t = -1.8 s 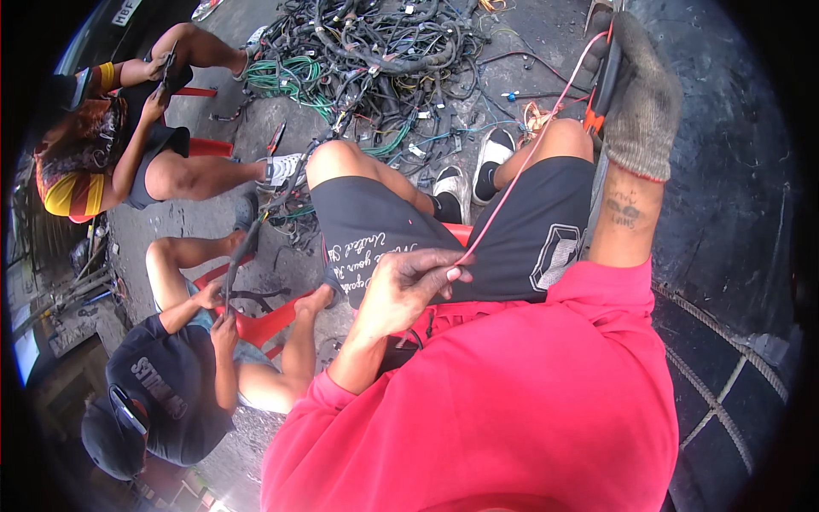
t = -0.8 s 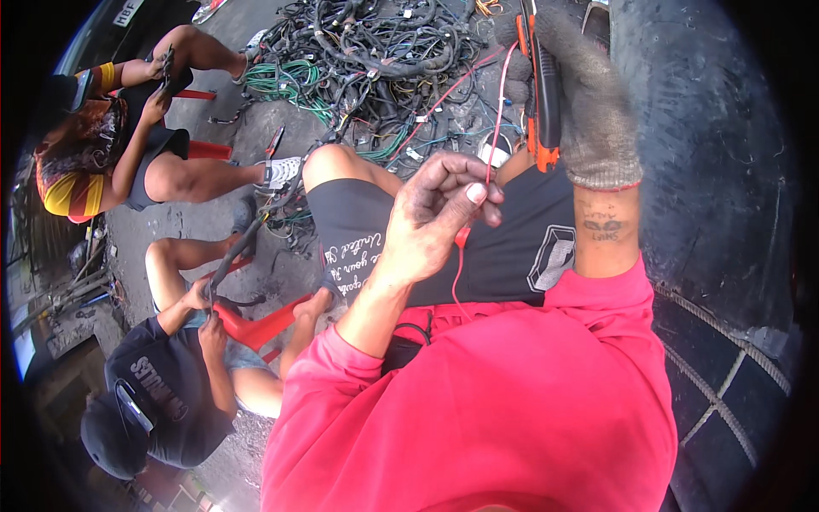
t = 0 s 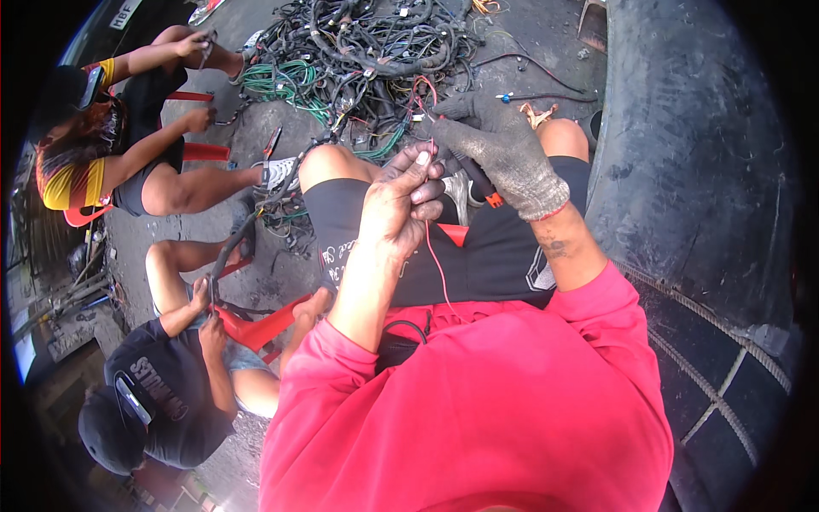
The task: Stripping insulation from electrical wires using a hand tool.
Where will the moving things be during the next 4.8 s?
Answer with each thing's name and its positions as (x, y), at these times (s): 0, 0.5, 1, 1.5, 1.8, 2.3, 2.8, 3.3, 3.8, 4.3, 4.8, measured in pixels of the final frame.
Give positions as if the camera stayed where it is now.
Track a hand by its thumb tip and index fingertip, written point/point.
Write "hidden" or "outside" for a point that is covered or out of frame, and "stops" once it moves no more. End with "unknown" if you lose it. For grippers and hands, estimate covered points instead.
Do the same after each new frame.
thin pink electrical wire: (430, 156) (389, 135) (401, 162) (392, 176) (383, 211) (393, 108) (415, 182) (422, 226) (414, 243) (413, 248) (412, 255)
orange and black utility knife: (473, 173) (466, 153) (450, 149) (458, 171) (475, 180) (460, 69) (463, 158) (457, 219) (453, 219) (452, 220) (460, 219)
left hand: (421, 156)/(427, 149) (390, 126)/(391, 121) (390, 150)/(395, 133) (391, 151)/(399, 137) (381, 175)/(393, 169) (391, 121)/(397, 106) (412, 184)/(419, 179) (425, 215)/(429, 211) (420, 216)/(428, 211) (414, 220)/(421, 209) (414, 221)/(421, 211)
right hand: (443, 129)/(441, 125) (443, 104)/(440, 106) (429, 168)/(433, 138) (445, 175)/(443, 140) (452, 126)/(441, 134) (411, 56)/(435, 56) (427, 146)/(433, 145) (444, 228)/(444, 203) (443, 232)/(443, 203) (444, 234)/(445, 201) (453, 232)/(450, 196)

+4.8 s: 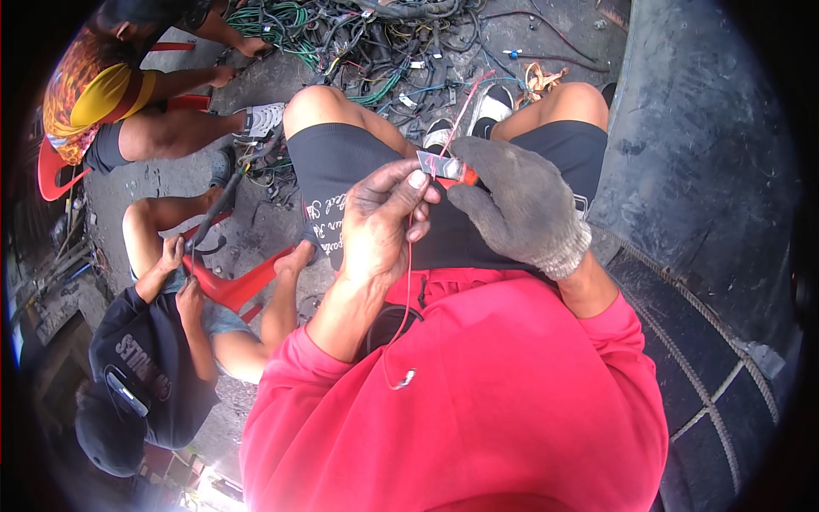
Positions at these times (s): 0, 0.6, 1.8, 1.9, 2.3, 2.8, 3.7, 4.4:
thin pink electrical wire: (413, 215) (421, 206) (408, 234) (410, 234) (410, 227) (402, 233) (405, 221) (394, 222)
orange and black utility knife: (473, 178) (494, 178) (463, 195) (464, 193) (480, 175) (479, 189) (454, 192) (515, 145)
left hand: (418, 176)/(426, 164) (417, 197)/(427, 190) (409, 191)/(417, 181) (409, 191)/(417, 180) (405, 192)/(416, 179) (400, 193)/(411, 179) (401, 192)/(409, 175) (390, 195)/(407, 175)
right hand: (464, 192)/(464, 151) (489, 192)/(485, 153) (460, 211)/(454, 169) (460, 210)/(454, 168) (491, 180)/(488, 142) (473, 208)/(467, 161) (445, 211)/(438, 167) (510, 165)/(513, 135)

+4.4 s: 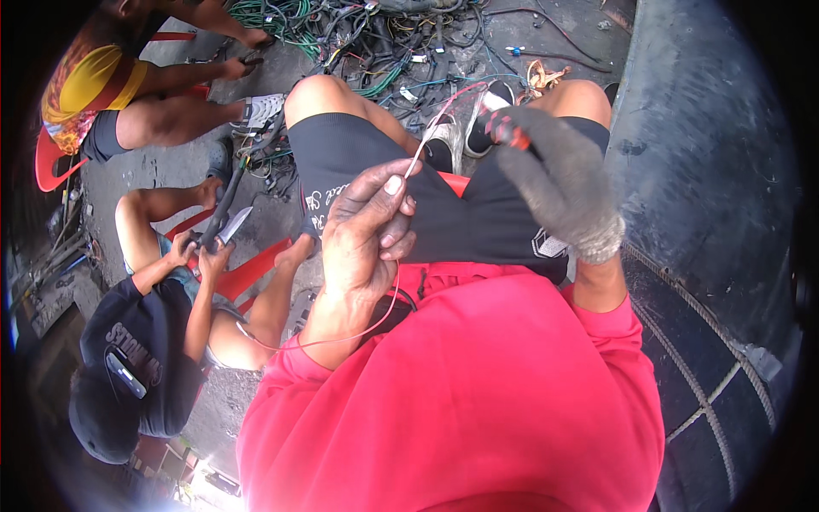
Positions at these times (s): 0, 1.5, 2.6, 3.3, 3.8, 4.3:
thin pink electrical wire: (394, 211) (441, 189) (395, 195) (404, 207) (406, 214) (407, 215)
orange and black utility knife: (518, 137) (522, 70) (455, 110) (456, 171) (455, 177) (459, 178)
left hand: (391, 183)/(408, 164) (437, 201)/(446, 195) (404, 154)/(416, 143) (409, 165)/(418, 156) (410, 172)/(422, 155) (412, 172)/(421, 154)
right hand: (513, 158)/(516, 128) (483, 40)/(492, 41) (435, 157)/(443, 128) (443, 193)/(447, 152) (441, 197)/(456, 153) (443, 199)/(460, 149)

